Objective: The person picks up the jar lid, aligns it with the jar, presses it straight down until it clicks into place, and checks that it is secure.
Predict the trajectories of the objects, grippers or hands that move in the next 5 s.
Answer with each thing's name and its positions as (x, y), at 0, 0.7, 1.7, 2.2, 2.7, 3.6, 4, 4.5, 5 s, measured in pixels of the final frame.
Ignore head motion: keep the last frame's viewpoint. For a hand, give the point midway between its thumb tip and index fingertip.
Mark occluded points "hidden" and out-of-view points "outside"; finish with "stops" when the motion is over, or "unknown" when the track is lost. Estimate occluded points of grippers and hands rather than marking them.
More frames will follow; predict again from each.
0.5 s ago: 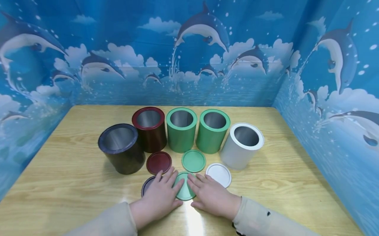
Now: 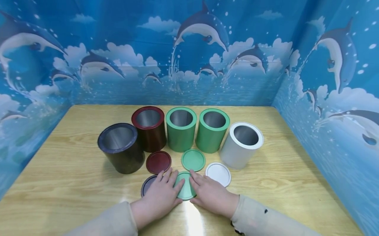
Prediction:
green round jar lid: (185, 186) (184, 183) (183, 176) (183, 170) (183, 162) (184, 152) (183, 147) (183, 141) (183, 134)
left hand: (183, 191) (184, 190) (183, 184) (183, 178) (183, 171) unknown
right hand: (190, 189) (188, 187) (187, 180) (187, 174) (187, 168) (187, 159) unknown

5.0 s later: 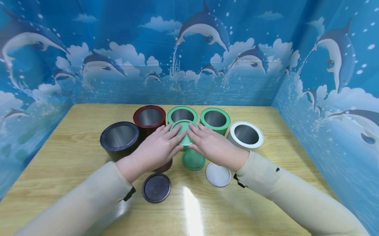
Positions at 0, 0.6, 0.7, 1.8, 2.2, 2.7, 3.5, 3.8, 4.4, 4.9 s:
green round jar lid: (184, 132) (183, 126) (183, 126) (183, 120) stops
left hand: (184, 141) (184, 133) (183, 133) unknown

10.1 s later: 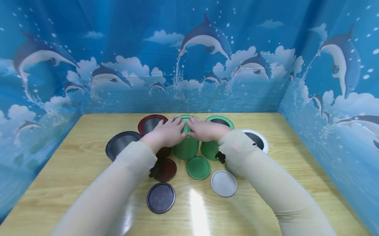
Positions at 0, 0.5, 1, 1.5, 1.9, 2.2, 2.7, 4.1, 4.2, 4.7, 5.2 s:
left hand: (187, 127) (188, 132) (187, 132) (187, 133) (186, 133) (186, 133) (187, 134) (187, 141) (187, 143) (189, 158) (192, 172)
right hand: (185, 127) (187, 132) (185, 131) (186, 131) (187, 132) (187, 132) (186, 133) (194, 139) (195, 141) unknown

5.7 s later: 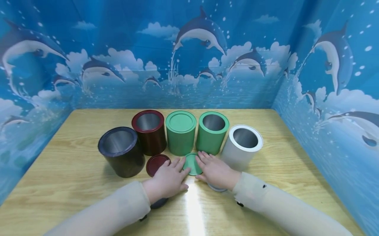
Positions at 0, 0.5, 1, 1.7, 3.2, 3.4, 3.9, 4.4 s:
green round jar lid: (193, 164) (191, 170) (192, 171) (190, 167) (190, 152) (191, 147) (199, 137) (206, 130)
left hand: (189, 178) (187, 181) (190, 174) (188, 172) (186, 157) (188, 153) (196, 142) (204, 135)
right hand: (195, 168) (191, 172) (192, 173) (190, 170) (192, 157) (194, 152) (201, 142) (208, 135)

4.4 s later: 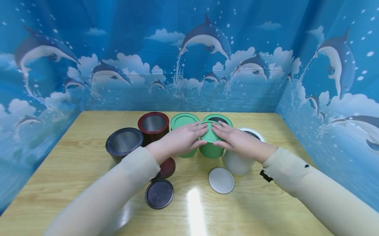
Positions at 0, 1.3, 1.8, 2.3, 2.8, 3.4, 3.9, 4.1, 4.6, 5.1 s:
green round jar lid: (210, 132) (217, 125) stops
left hand: (207, 136) (217, 129) unknown
right hand: (212, 136) (219, 129) stops

